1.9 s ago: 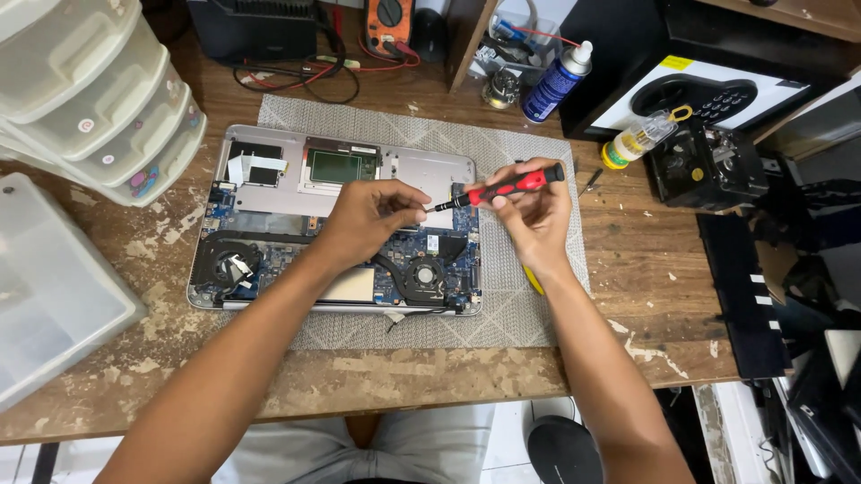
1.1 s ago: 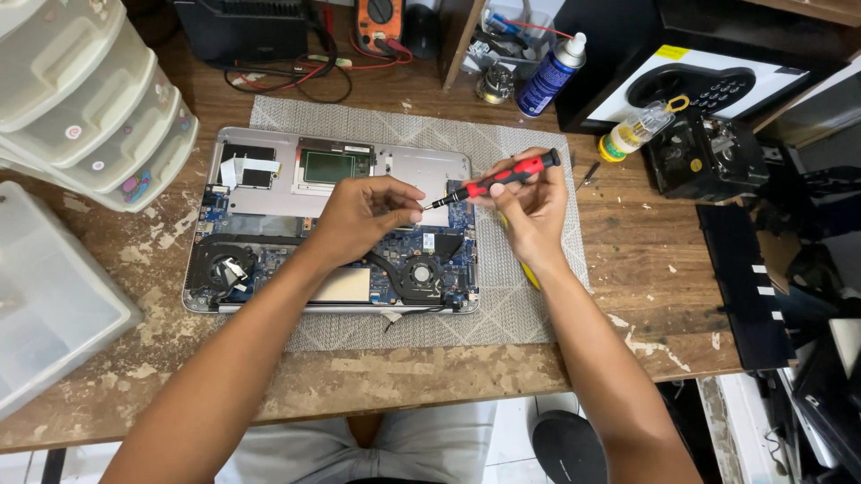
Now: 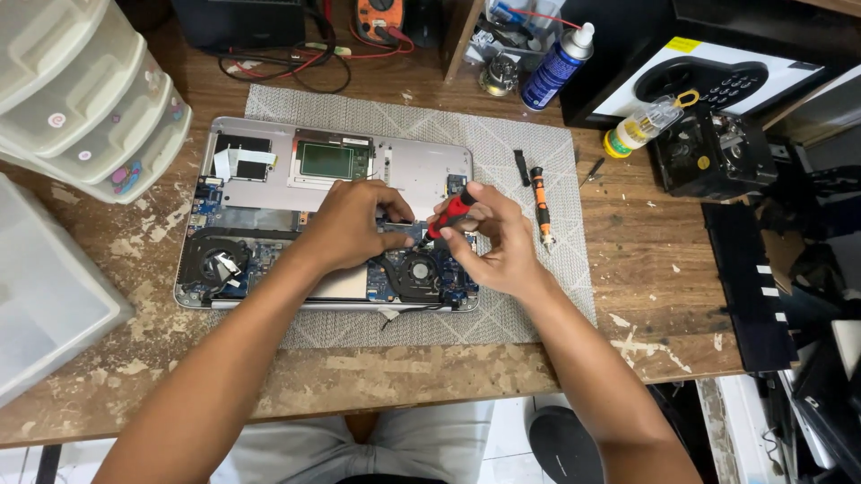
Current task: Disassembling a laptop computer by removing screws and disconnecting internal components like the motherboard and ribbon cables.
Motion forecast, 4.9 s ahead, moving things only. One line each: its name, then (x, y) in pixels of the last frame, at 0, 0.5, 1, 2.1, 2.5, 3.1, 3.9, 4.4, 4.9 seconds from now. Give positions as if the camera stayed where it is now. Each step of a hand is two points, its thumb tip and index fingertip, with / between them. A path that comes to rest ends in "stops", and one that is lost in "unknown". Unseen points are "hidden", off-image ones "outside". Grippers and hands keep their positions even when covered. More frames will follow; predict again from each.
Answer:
right hand: (449, 232)/(470, 184) (447, 234)/(463, 192) (440, 240)/(459, 207) (434, 234)/(466, 201) (440, 227)/(481, 188) (442, 227)/(481, 186) (430, 233)/(469, 198) (430, 233)/(463, 197) (427, 238)/(451, 205)

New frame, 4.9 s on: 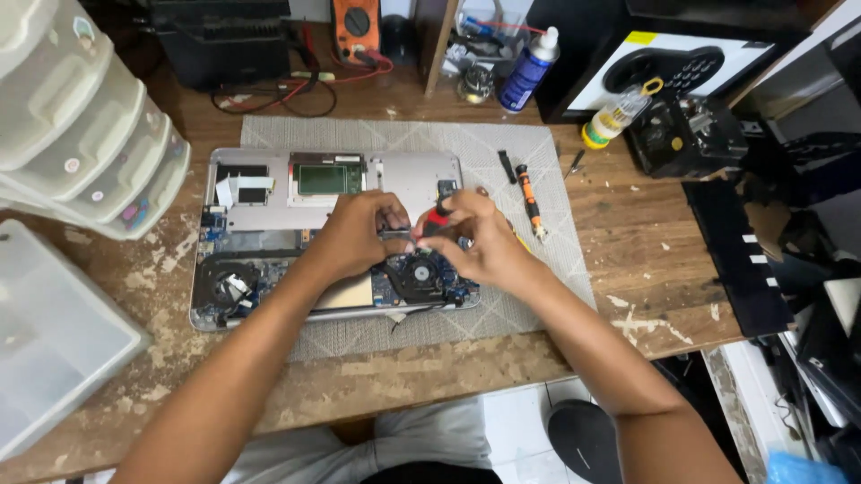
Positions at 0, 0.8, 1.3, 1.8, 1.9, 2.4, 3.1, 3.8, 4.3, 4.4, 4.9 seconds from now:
red and black screwdriver: (435, 221) (475, 181) (470, 179) (463, 201) (462, 200) (456, 206) (458, 196) (501, 191) (479, 244) stops
yellow-handled small brush: (523, 239) (523, 239) (523, 239) (523, 239) (523, 239) (523, 239) (523, 239) (523, 239) (523, 239) (536, 222) (474, 189)
left hand: (407, 252)/(405, 226) (383, 220)/(393, 218) (381, 220)/(392, 217) (376, 220)/(390, 215) (377, 220)/(389, 216) (378, 218)/(390, 215) (389, 234)/(394, 219) (389, 220)/(388, 217) stops
right hand: (426, 241)/(446, 207) (457, 196)/(504, 143) (453, 193)/(494, 150) (460, 217)/(473, 205) (457, 217)/(472, 208) (451, 221)/(464, 214) (453, 208)/(465, 209) (490, 200)/(500, 209) (516, 225)/(524, 224) (520, 224)/(522, 223) (477, 217)/(476, 202)

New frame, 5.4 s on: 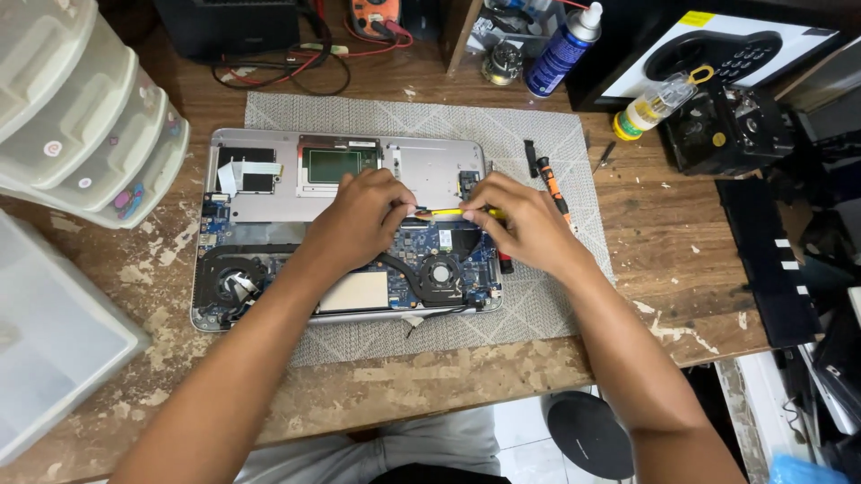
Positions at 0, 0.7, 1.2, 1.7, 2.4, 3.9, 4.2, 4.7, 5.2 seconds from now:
yellow-handled small brush: (468, 211) (471, 214) (451, 235) (456, 247) (451, 252) (462, 249) (457, 247) (445, 248) (488, 233)
right hand: (469, 214)/(465, 214) (470, 213)/(466, 215) (455, 223)/(454, 228) (463, 227)/(464, 232) (456, 223)/(456, 218) (447, 228)/(455, 231) (459, 215)/(471, 214) (443, 226)/(454, 227) (460, 218)/(457, 224)

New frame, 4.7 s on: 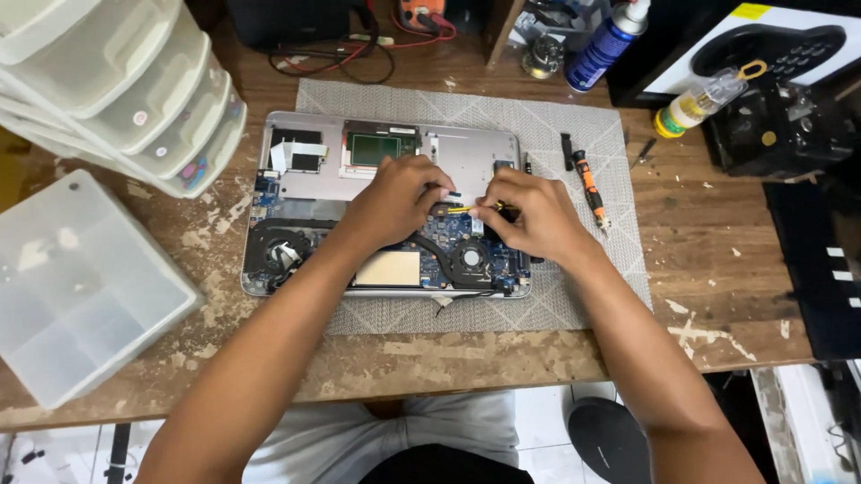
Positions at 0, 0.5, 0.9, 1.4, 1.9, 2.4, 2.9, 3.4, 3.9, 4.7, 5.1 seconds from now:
yellow-handled small brush: (484, 208) (501, 205) (491, 204) (471, 211) (505, 212) (520, 199) (497, 189) (485, 201) (504, 192) (494, 204) (508, 196)
left hand: (444, 194)/(450, 196) (442, 193)/(450, 197) (441, 193)/(449, 195) (441, 185)/(449, 187) (442, 186)/(451, 185) (442, 187)/(449, 186) (445, 186)/(453, 187) (443, 188)/(451, 187) (436, 179)/(449, 179) (435, 204)/(452, 195) (437, 217)/(456, 199)
right hand: (475, 212)/(486, 213) (493, 205)/(490, 210) (485, 207)/(482, 207) (470, 215)/(469, 219) (501, 217)/(504, 225) (509, 207)/(507, 206) (481, 197)/(481, 197) (473, 201)/(473, 204) (493, 191)/(496, 195) (479, 206)/(487, 211) (494, 195)/(501, 199)

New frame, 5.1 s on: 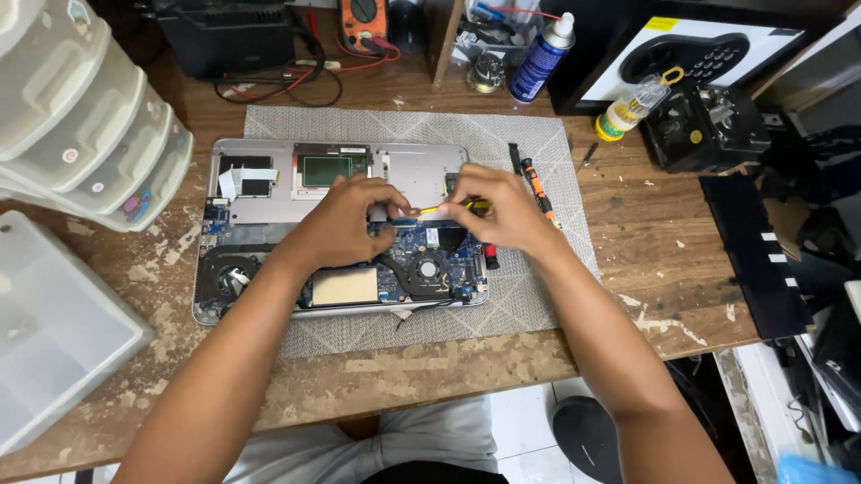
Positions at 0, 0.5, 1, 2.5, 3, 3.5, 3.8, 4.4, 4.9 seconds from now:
yellow-handled small brush: (457, 207) (441, 208) (431, 201) (494, 183) stops
left hand: (391, 233)/(408, 214) (390, 211)/(403, 204) (382, 223)/(407, 198) (395, 220)/(397, 207) (397, 219)/(403, 215) (394, 223)/(403, 217) (392, 224)/(402, 218) (382, 224)/(397, 219) (383, 231)/(400, 224)
right hand: (446, 207)/(453, 211) (436, 210)/(450, 211) (428, 201)/(440, 204) (415, 222)/(408, 222) (416, 225)/(411, 226) (417, 221)/(407, 218) stops

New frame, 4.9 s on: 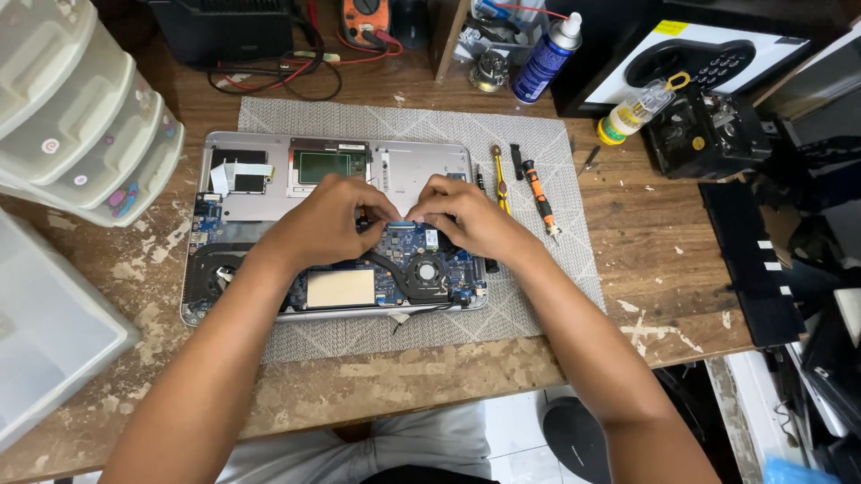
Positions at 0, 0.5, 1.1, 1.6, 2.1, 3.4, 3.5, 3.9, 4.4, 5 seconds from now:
red and black screwdriver: (480, 181) (480, 181) (480, 181) (480, 181) (480, 181) (480, 181) (480, 181) (480, 181) (480, 181) (547, 150)
orange and black screwdriver: (540, 198) (540, 198) (540, 198) (540, 198) (540, 198) (557, 197) (557, 200) (563, 201) (576, 198) (576, 198)
left hand: (382, 232)/(399, 225) (386, 234)/(414, 216) (395, 224)/(414, 198) (398, 223)/(409, 198) (407, 222)/(403, 201) (436, 266)/(438, 231) (417, 248)/(426, 240) (399, 242)/(414, 248) (400, 233)/(412, 241) (397, 240)/(420, 238)
right hand: (423, 219)/(409, 225) (426, 226)/(409, 230) (428, 228)/(410, 231) (467, 202)/(434, 191) (485, 204)/(475, 188) (531, 207)/(539, 189) (527, 201)/(534, 187) (535, 202)/(541, 175) (513, 243)/(483, 235) (546, 155)/(550, 132)

